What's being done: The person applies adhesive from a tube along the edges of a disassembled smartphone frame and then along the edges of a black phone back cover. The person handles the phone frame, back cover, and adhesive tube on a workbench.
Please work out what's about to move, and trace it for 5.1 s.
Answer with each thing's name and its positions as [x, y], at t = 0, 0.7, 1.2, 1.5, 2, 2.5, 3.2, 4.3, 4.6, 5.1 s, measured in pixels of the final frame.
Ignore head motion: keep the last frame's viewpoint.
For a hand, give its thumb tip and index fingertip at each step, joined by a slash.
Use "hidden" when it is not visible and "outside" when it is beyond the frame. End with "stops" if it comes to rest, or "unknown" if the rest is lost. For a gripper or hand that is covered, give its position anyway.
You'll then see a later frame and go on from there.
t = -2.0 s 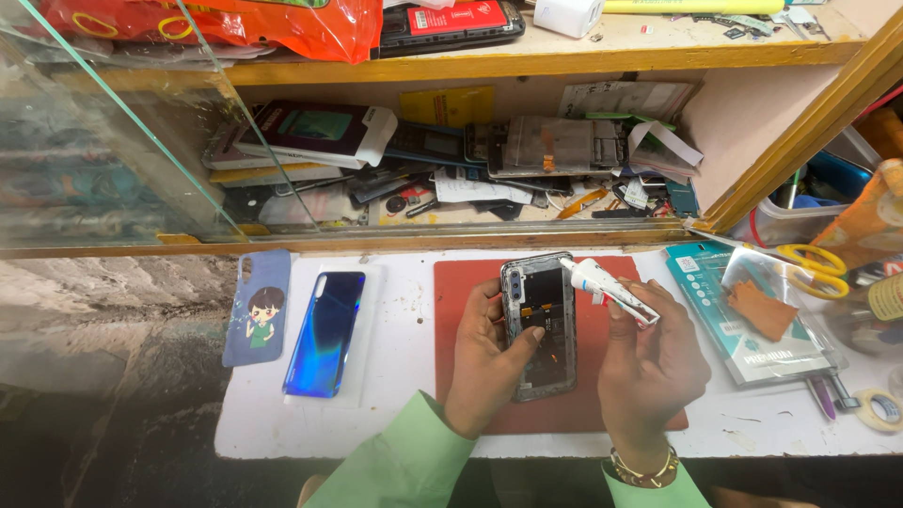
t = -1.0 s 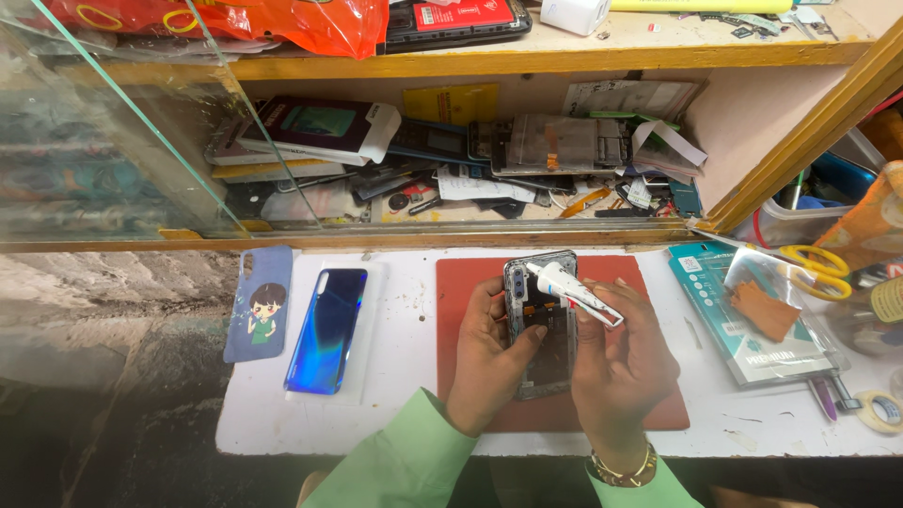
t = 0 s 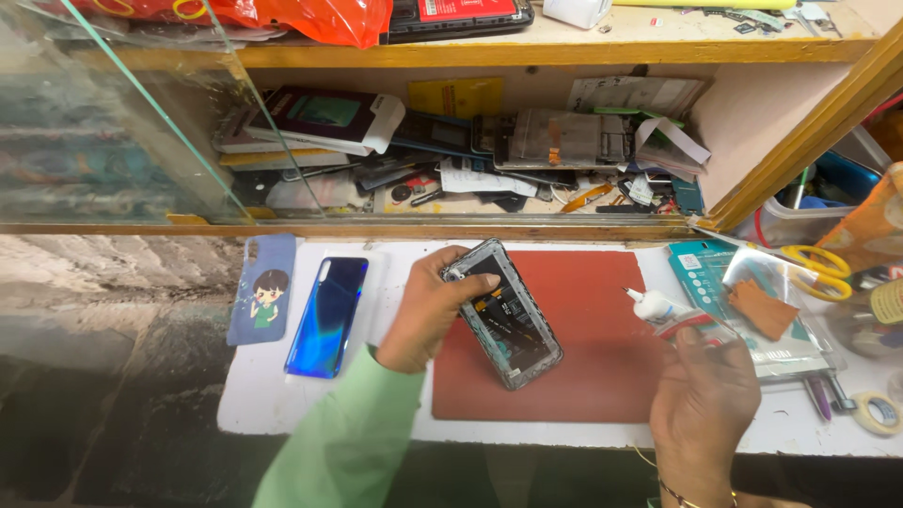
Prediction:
open smartphone frame: [502, 315] [542, 308] stops
white adhesive tube: [677, 317] [609, 330] [534, 311] [524, 310] [524, 310] [533, 307] [535, 309] [559, 308] [579, 307] [610, 303]
left hand: [493, 280]/[490, 264] [508, 305]/[497, 293] stops
right hand: [686, 333]/[705, 318] [620, 348]/[635, 330] [544, 327]/[557, 308] [533, 324]/[545, 305] [532, 324]/[543, 304] [542, 323]/[556, 303] [544, 322]/[557, 303] [567, 324]/[585, 306] [587, 320]/[606, 305] [616, 318]/[635, 303]

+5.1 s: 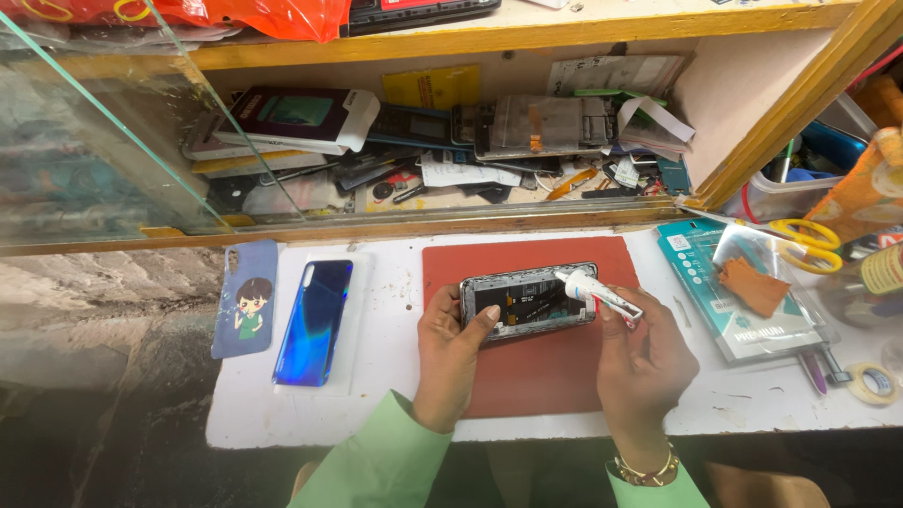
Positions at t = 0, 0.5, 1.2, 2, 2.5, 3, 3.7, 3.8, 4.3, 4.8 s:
white adhesive tube: [598, 292] [645, 299] [536, 303] [513, 298] [515, 312] [515, 329] [564, 338] [584, 338] [567, 340] [592, 337]
left hand: [494, 307]/[486, 291] [493, 306]/[485, 291] [454, 286]/[481, 282] [437, 289]/[481, 279] [438, 287]/[479, 276] [433, 286]/[487, 280] [438, 290]/[482, 282] stops
right hand: [605, 307]/[623, 290] [652, 310]/[670, 299] [548, 319]/[562, 294] [524, 313]/[534, 290] [523, 324]/[530, 305] [524, 338]/[530, 319] [576, 355]/[584, 331] [593, 352]/[606, 330] [580, 354]/[591, 331] [602, 350]/[616, 330]

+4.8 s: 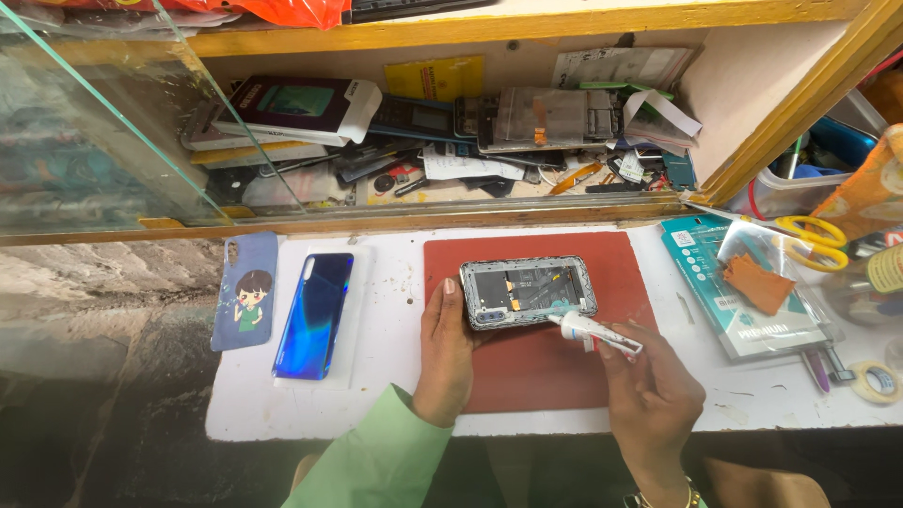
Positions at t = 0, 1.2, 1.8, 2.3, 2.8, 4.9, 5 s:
white adhesive tube: [595, 333] [641, 328] [654, 288] [644, 279] [634, 292] [489, 357] [488, 357]
left hand: [445, 282]/[480, 278] [466, 279]/[483, 283] [506, 297]/[487, 274] [505, 298]/[487, 279] [505, 294]/[486, 271] [487, 351]/[499, 332] [488, 352]/[500, 332]
right hand: [605, 346]/[620, 327] [651, 343]/[659, 320] [663, 294]/[666, 275] [654, 283]/[655, 265] [647, 306]/[650, 286] unknown

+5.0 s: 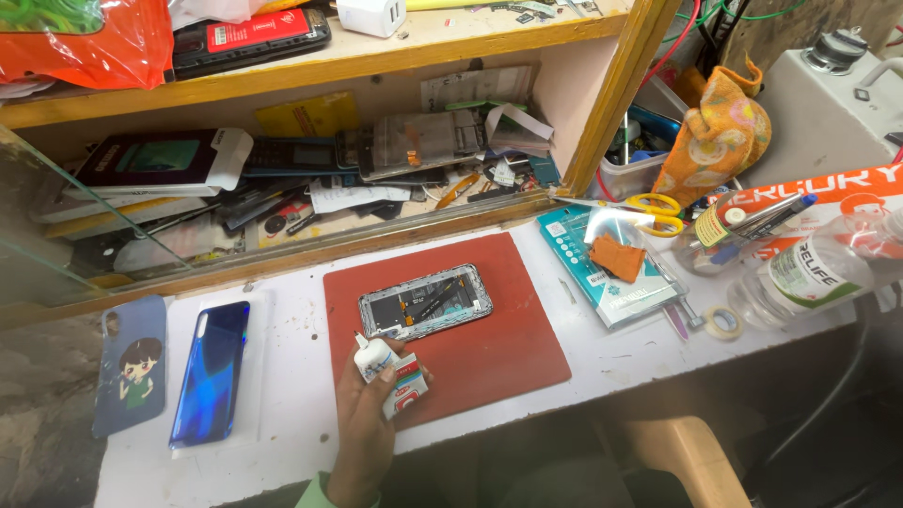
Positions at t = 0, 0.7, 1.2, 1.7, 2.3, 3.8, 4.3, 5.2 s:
white adhesive tube: [389, 374] [405, 374] [401, 378] [396, 384] [410, 399] [430, 409] [450, 396] [449, 395]
orange patterned cloth: [717, 135] [704, 136] [865, 51] [851, 34] [772, 83] hidden hidden hidden
left hand: [387, 369]/[399, 347] [407, 374]/[410, 348] [404, 376]/[410, 353] [399, 381]/[400, 354] [414, 403]/[426, 375] [384, 397]/[371, 406] [314, 360]/[331, 406] [308, 364]/[328, 393]

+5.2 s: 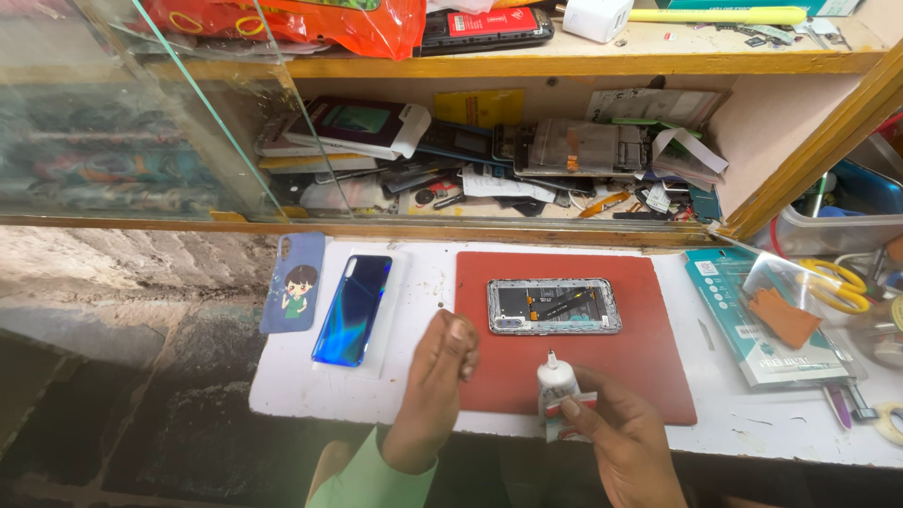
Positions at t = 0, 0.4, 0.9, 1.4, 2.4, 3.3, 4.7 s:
white adhesive tube: [563, 397] [543, 382] [546, 383] [383, 332] [315, 316] [408, 315] [538, 377]
small white tube cap: hidden hidden hidden hidden hidden [628, 301] [585, 311]
left hand: [454, 324]/[462, 356] [490, 345]/[476, 356] [471, 341]/[459, 360] [363, 311]/[385, 315] [292, 279]/[316, 281] [400, 292]/[414, 281] [548, 363]/[554, 333]
right hand: [570, 405]/[563, 371] [554, 392]/[546, 360] [555, 391]/[548, 361] [433, 354]/[426, 326] [374, 313]/[381, 288] [629, 301]/[618, 289] [596, 320]/[597, 299]

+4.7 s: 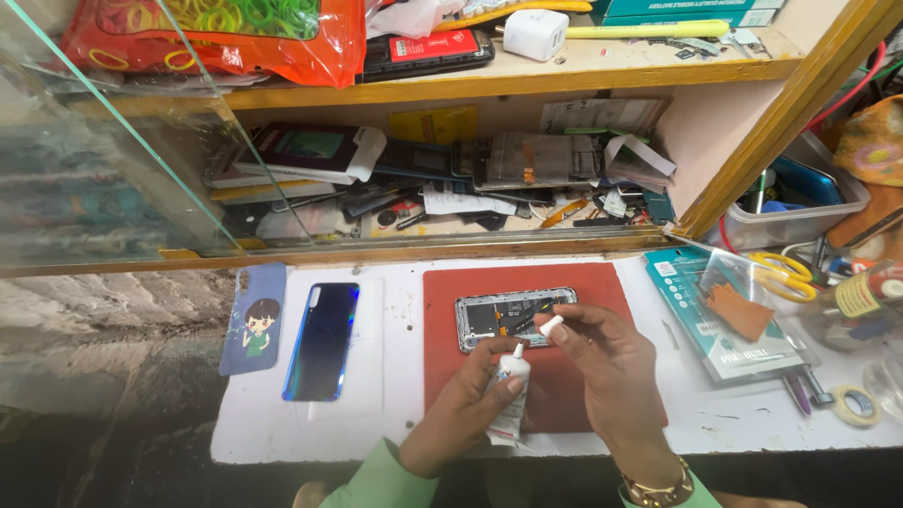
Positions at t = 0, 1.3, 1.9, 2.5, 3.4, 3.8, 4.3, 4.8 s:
white adhesive tube: [509, 397] [503, 413] [500, 411] [502, 413] [508, 418] [510, 402] stops
small white tube cap: [550, 325] [560, 346] hidden hidden [568, 351] [569, 353] [561, 337] [554, 321]
left hand: [518, 381]/[522, 349] [513, 392]/[522, 373] [504, 383]/[523, 367] [509, 385]/[525, 365] [514, 399]/[529, 366] [533, 402]/[530, 354] [516, 391]/[530, 356] [509, 390]/[521, 343]
right hand: [561, 333]/[561, 312] [530, 361]/[527, 357] [529, 347]/[525, 355] [553, 347]/[535, 350] [547, 358]/[541, 359] [548, 355]/[555, 355] [600, 328]/[581, 330] [559, 329]/[555, 307]

